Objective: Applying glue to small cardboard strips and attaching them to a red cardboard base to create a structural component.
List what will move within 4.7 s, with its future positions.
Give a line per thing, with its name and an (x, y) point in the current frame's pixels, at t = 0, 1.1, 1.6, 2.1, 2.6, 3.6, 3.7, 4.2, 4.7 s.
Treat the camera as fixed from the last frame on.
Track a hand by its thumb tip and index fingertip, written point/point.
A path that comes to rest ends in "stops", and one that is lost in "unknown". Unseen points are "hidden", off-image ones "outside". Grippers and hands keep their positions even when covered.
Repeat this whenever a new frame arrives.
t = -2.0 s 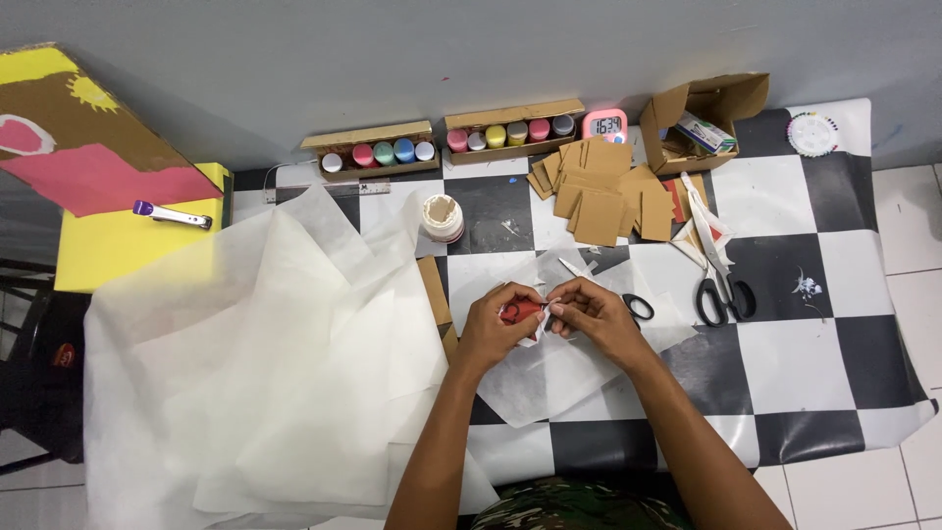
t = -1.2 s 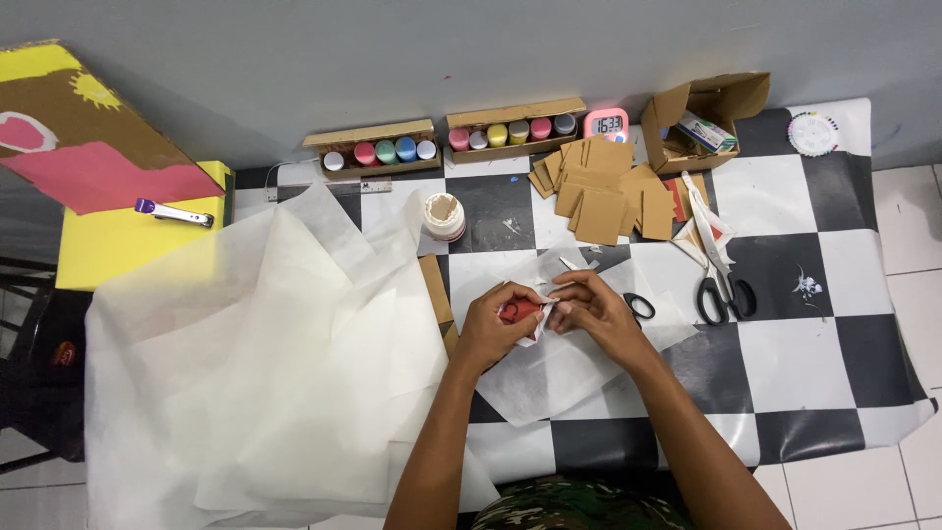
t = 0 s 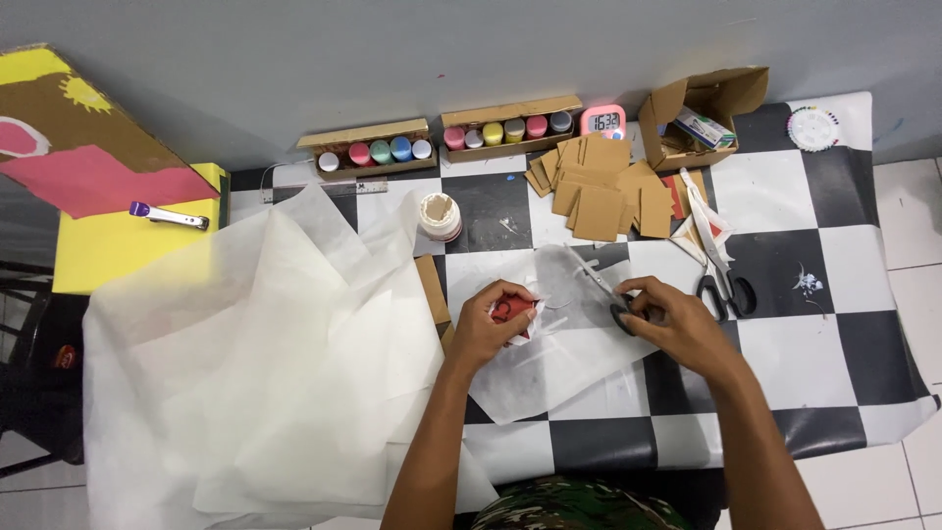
small black-handled scissors: (612, 294) (599, 299) (598, 297) (603, 296) (600, 299) (584, 287) stops
left hand: (539, 320)/(536, 303) (539, 321)/(538, 303) (536, 321)/(533, 304) (540, 322)/(537, 305) (539, 324)/(536, 307) (533, 312)/(527, 298) (533, 314)/(528, 299) (535, 315)/(530, 295) (541, 333)/(522, 265)
right hand: (627, 325)/(618, 294) (632, 314)/(608, 292) (630, 302)/(609, 288) (642, 308)/(615, 288) (633, 308)/(610, 292) (538, 350)/(533, 332) (543, 346)/(535, 337) (591, 298)/(599, 293) (546, 315)/(550, 284)

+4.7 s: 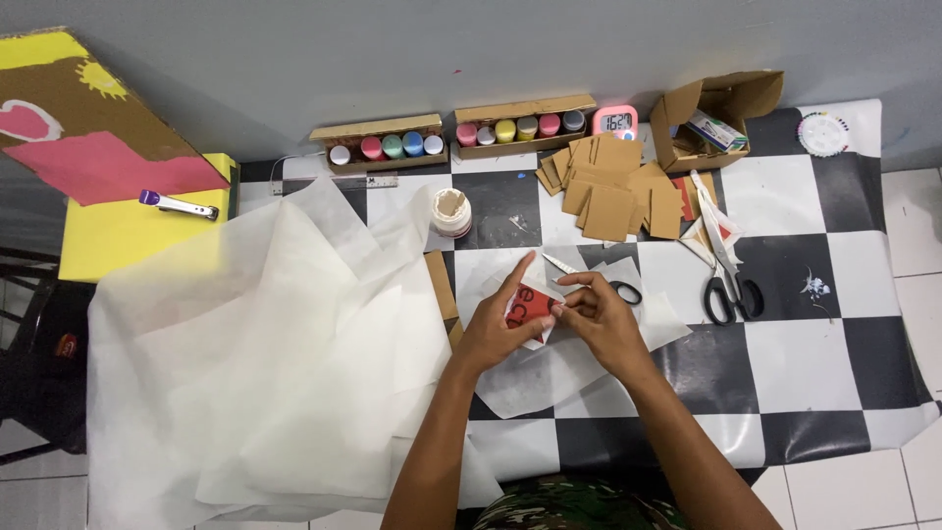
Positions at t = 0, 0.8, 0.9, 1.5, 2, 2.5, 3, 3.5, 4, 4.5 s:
red cardboard square with white fabric edges: (531, 306) (545, 300) (544, 300) (526, 279) (536, 278) (515, 283) stops
left hand: (551, 329)/(533, 261) (524, 289)/(530, 279) (528, 289)/(532, 279) (538, 298)/(534, 259) (535, 296)/(532, 259) (534, 299)/(538, 271) (534, 298)/(540, 275) (540, 309)/(546, 287) (537, 296)/(545, 278) (537, 300)/(547, 281)
right hand: (555, 312)/(559, 282) (561, 318)/(576, 298) (560, 319)/(572, 301) (538, 303)/(548, 295) (538, 303)/(544, 300) (517, 320)/(526, 313) (542, 301)/(549, 284) (541, 303)/(548, 295) (547, 294)/(551, 285) (554, 291)/(553, 288)

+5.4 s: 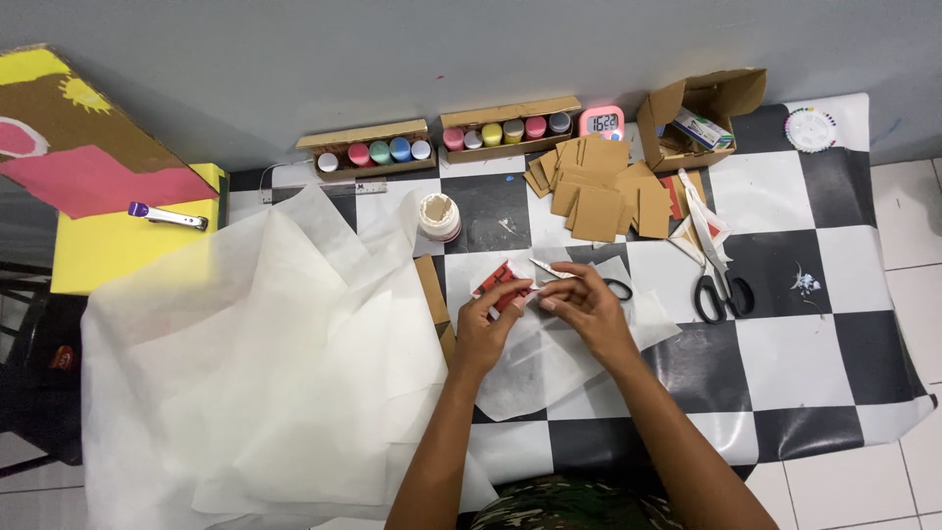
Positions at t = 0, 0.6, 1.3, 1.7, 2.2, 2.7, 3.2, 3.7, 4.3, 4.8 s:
small black-handled scissors: (586, 283) (592, 298) (594, 307) (590, 304) (592, 301) (599, 298) (594, 301) (611, 300) (586, 274) (586, 274)
right hand: (544, 306)/(552, 265) (615, 324)/(610, 293) (621, 342)/(605, 305) (615, 331)/(598, 300) (616, 316)/(599, 294) (626, 319)/(611, 294) (618, 319)/(599, 294) (621, 320)/(616, 298) (562, 314)/(558, 291) (539, 307)/(545, 296)

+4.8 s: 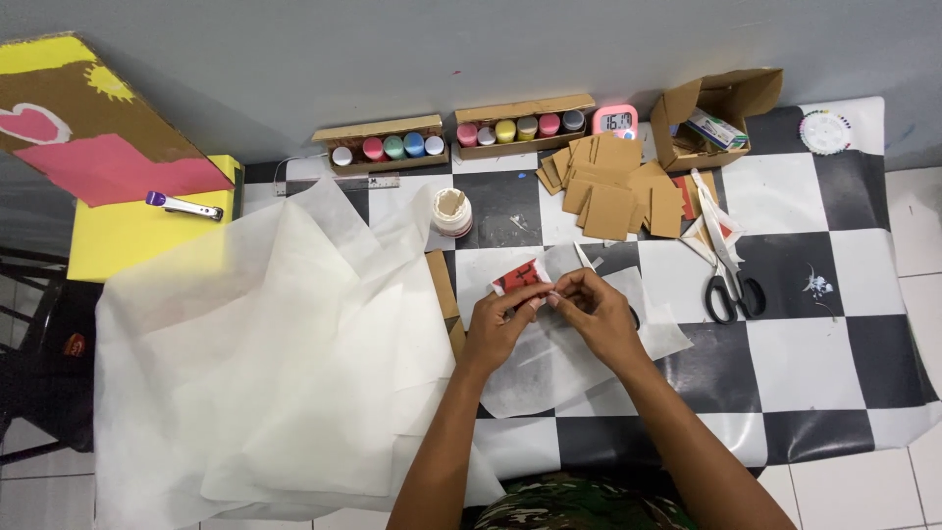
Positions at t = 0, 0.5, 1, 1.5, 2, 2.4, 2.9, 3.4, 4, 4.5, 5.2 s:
red cardboard square with white fabric edges: (523, 281) (531, 281) (540, 299) (538, 299) (537, 298) (538, 296) (539, 296) (540, 296) (550, 297) stops
left hand: (543, 301)/(555, 284) (505, 288)/(487, 248) (515, 298)/(506, 251) (512, 296)/(508, 256) (510, 296)/(509, 255) (503, 291)/(505, 257) (524, 296)/(525, 269) (525, 295)/(526, 272) (533, 299)/(529, 269) (534, 303)/(529, 267) (535, 298)/(527, 260)
right hand: (548, 301)/(554, 290) (554, 296)/(562, 289) (567, 293)/(571, 285) (566, 294)/(566, 289) (563, 297)/(564, 287) (564, 298)/(565, 284) (564, 299)/(563, 285) (557, 304)/(563, 278) (557, 304)/(558, 271) (558, 305)/(565, 267) (556, 305)/(575, 265)

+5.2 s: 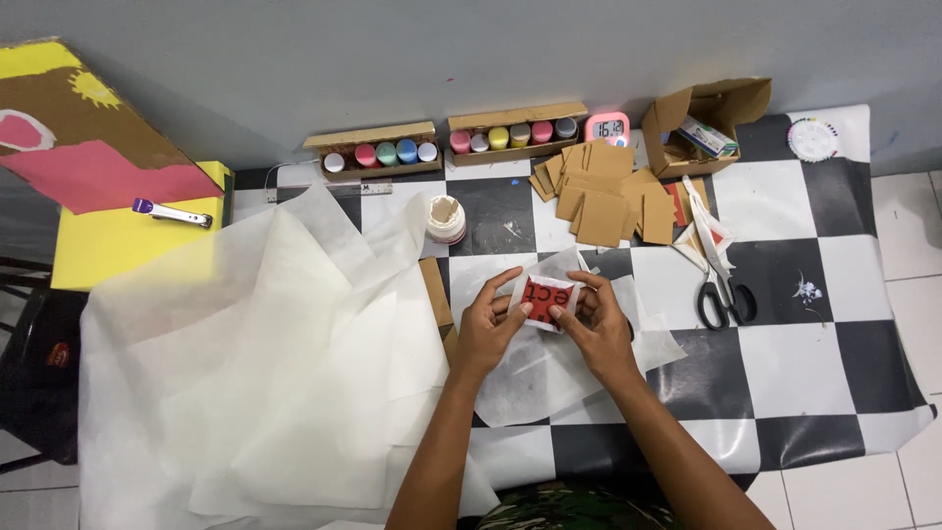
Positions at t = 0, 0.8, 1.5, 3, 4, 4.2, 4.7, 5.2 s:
red cardboard square with white fabric edges: (546, 302) (533, 301) (505, 293) (517, 298) stops
wooden glue stick: (450, 211) (450, 211) (448, 208) (537, 211) (537, 285) (536, 285) (542, 283) (544, 281)
left hand: (529, 306)/(521, 268) (535, 316)/(534, 305) (504, 302)/(510, 294) (523, 289)/(513, 279) (519, 295)/(520, 279) stops
right hand: (551, 312)/(569, 272) (538, 296)/(540, 275) (447, 209)/(447, 193) (582, 208)/(578, 205) (566, 299)/(566, 291) (565, 299)/(564, 290) (571, 295)/(571, 288) (575, 294)/(575, 288)

